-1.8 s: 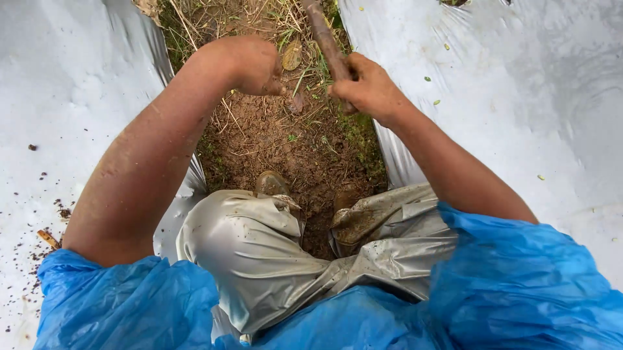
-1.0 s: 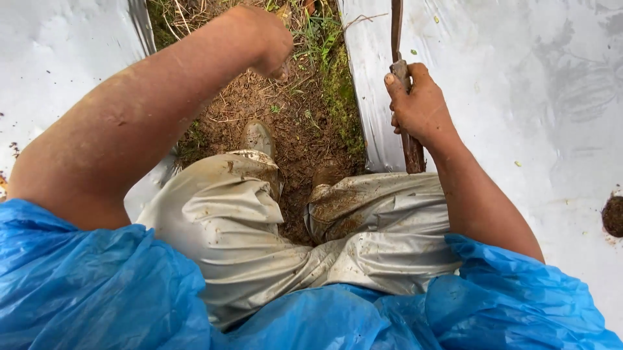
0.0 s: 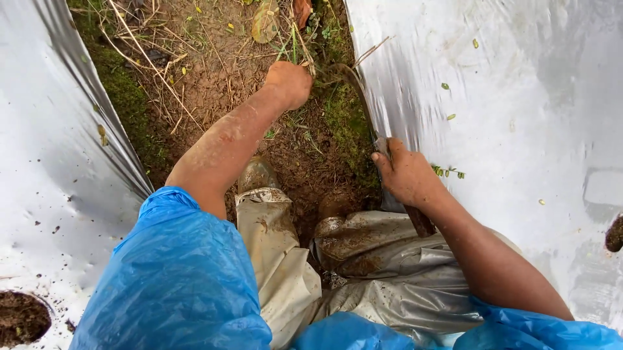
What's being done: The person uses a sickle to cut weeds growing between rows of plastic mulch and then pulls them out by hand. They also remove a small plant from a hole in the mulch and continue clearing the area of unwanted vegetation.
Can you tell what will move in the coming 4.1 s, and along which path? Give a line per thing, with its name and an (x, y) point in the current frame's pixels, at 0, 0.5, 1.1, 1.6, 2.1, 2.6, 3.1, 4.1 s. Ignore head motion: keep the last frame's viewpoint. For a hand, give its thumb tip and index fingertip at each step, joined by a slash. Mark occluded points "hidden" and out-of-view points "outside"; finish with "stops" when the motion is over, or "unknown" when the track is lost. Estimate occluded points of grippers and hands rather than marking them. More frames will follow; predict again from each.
sickle with wooden handle: (377, 139) (380, 103) (389, 138) (415, 110) (369, 116) (362, 131) (406, 70) (393, 64)
bunch of weeds and dry leaves: (297, 51) (278, 52) (282, 76) (295, 62) (284, 63) (277, 52) (288, 43) (278, 27)
left hand: (295, 86)/(290, 94) (271, 83)/(262, 97) (299, 140)/(287, 107) (286, 89)/(289, 97) (272, 96)/(286, 78) (277, 46)/(278, 63) (293, 64)/(279, 33) (262, 35)/(265, 29)
right hand: (375, 154)/(386, 152) (374, 129)/(394, 105) (391, 157)/(403, 150) (413, 140)/(423, 116) (362, 137)/(371, 123) (360, 145)/(363, 141) (404, 99)/(402, 89) (392, 95)/(400, 75)

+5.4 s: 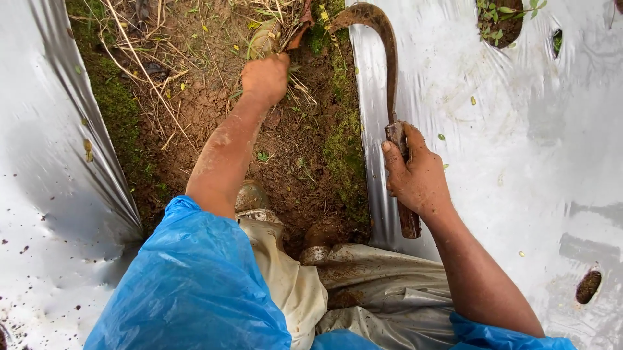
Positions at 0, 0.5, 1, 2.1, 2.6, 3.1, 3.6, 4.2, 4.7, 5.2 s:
sickle with wooden handle: (391, 113) (328, 89) (323, 96) (341, 101) (339, 97) (311, 106) (334, 92) (306, 132) (298, 141) (320, 66)
bunch of weeds and dry leaves: (287, 51) (273, 45) (270, 41) (267, 40) (267, 40) (266, 36) (264, 35) (259, 37) (202, 32) (201, 42)
left hand: (270, 75)/(276, 72) (260, 62)/(263, 59) (248, 73)/(260, 52) (249, 70)/(258, 51) (247, 68)/(258, 55) (249, 66)/(254, 43) (248, 64)/(251, 39) (242, 57)/(245, 34) (176, 28)/(166, 16) (199, 49)/(187, 30)
right hand: (386, 144)/(399, 124) (316, 112)/(326, 102) (314, 116)/(326, 107) (320, 124)/(339, 115) (315, 121)/(332, 115) (299, 123)/(308, 130) (310, 119)/(321, 119) (290, 156)/(294, 163) (286, 166)/(287, 170) (299, 90)/(309, 94)

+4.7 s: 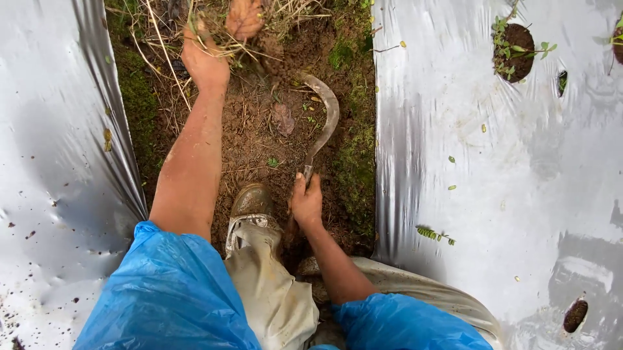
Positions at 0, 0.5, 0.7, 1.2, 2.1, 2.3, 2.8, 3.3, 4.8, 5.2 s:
sickle with wooden handle: (313, 154) (345, 85) (344, 97) (376, 62) (360, 72) (366, 37) (367, 66) (355, 73) (341, 102) (300, 132)
bunch of weeds and dry leaves: (231, 41) (229, 50) (228, 48) (229, 50) (247, 58) (248, 57) (250, 61) (250, 59) (262, 43) (274, 23)
left hand: (207, 35)/(199, 22) (226, 57)/(217, 38) (227, 59)/(215, 44) (230, 60)/(217, 47) (249, 79)/(236, 55) (252, 78)/(239, 54) (257, 81)/(240, 51) (257, 78)/(242, 54) (264, 61)/(257, 48) (269, 59)/(301, 15)
right hand: (299, 177)/(300, 181) (323, 106)/(332, 110) (323, 121)/(331, 126) (350, 81)/(356, 90) (338, 95)/(347, 104) (345, 59)/(352, 63) (346, 90)/(349, 94) (333, 95)/(339, 101) (318, 124)/(325, 132) (285, 157)/(293, 161)

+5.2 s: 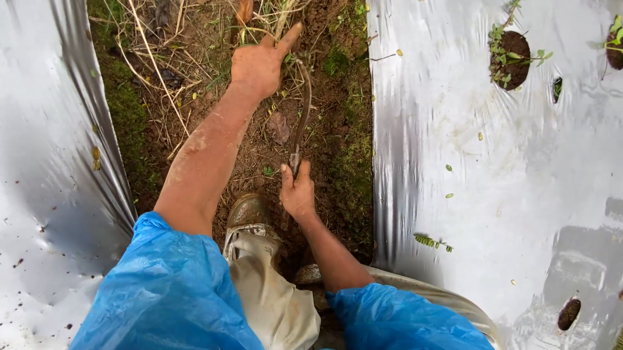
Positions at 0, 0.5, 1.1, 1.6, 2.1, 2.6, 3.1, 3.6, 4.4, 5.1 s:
sickle with wooden handle: (298, 142) (329, 103) (322, 125) (327, 128) (320, 137) (280, 146) (240, 146) (232, 138) (272, 137) (256, 138)
bunch of weeds and dry leaves: (271, 31) (253, 27) (215, 47) (207, 77) (202, 78) (177, 78) (166, 91) (171, 84) (182, 78) (228, 96)
left hand: (265, 67)/(299, 23) (252, 64)/(256, 51) (210, 99)/(209, 67) (217, 128)/(216, 116) (211, 125)/(207, 114) (179, 115)/(170, 111) (172, 125)/(164, 119) (181, 127)/(147, 79) (165, 110)/(174, 108) (198, 132)/(247, 109)
right hand: (283, 168)/(291, 171) (315, 124)/(317, 129) (303, 146)/(303, 152) (310, 147)/(311, 154) (305, 159)/(302, 162) (277, 168)/(274, 176) (244, 167)/(247, 174) (234, 160)/(235, 165) (265, 165)/(265, 165) (256, 169)/(267, 158)

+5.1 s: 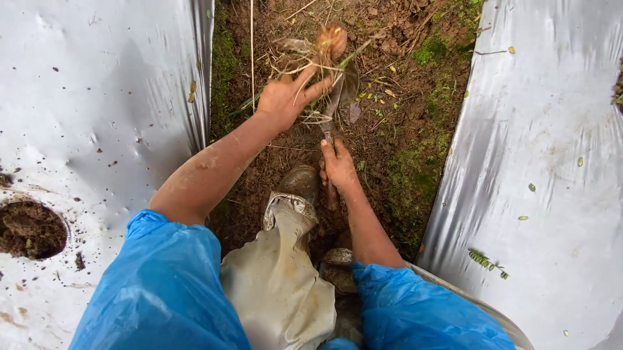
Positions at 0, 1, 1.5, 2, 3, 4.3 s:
sickle with wooden handle: (329, 113) (370, 107) (351, 104) (334, 102) (330, 136) (383, 130)
bunch of weeds and dry leaves: (317, 64) (329, 125) (304, 66) (303, 64) (316, 101) (337, 111)
left hand: (280, 94)/(332, 81) (303, 135)/(315, 124) (297, 93)/(266, 45) (282, 86)/(278, 65) (291, 116)/(293, 107) (325, 132)/(327, 100)
right hand: (322, 143)/(333, 137) (359, 129)/(351, 134) (341, 128)/(342, 135) (329, 126)/(324, 131) (340, 162)/(342, 168) (367, 154)/(365, 159)

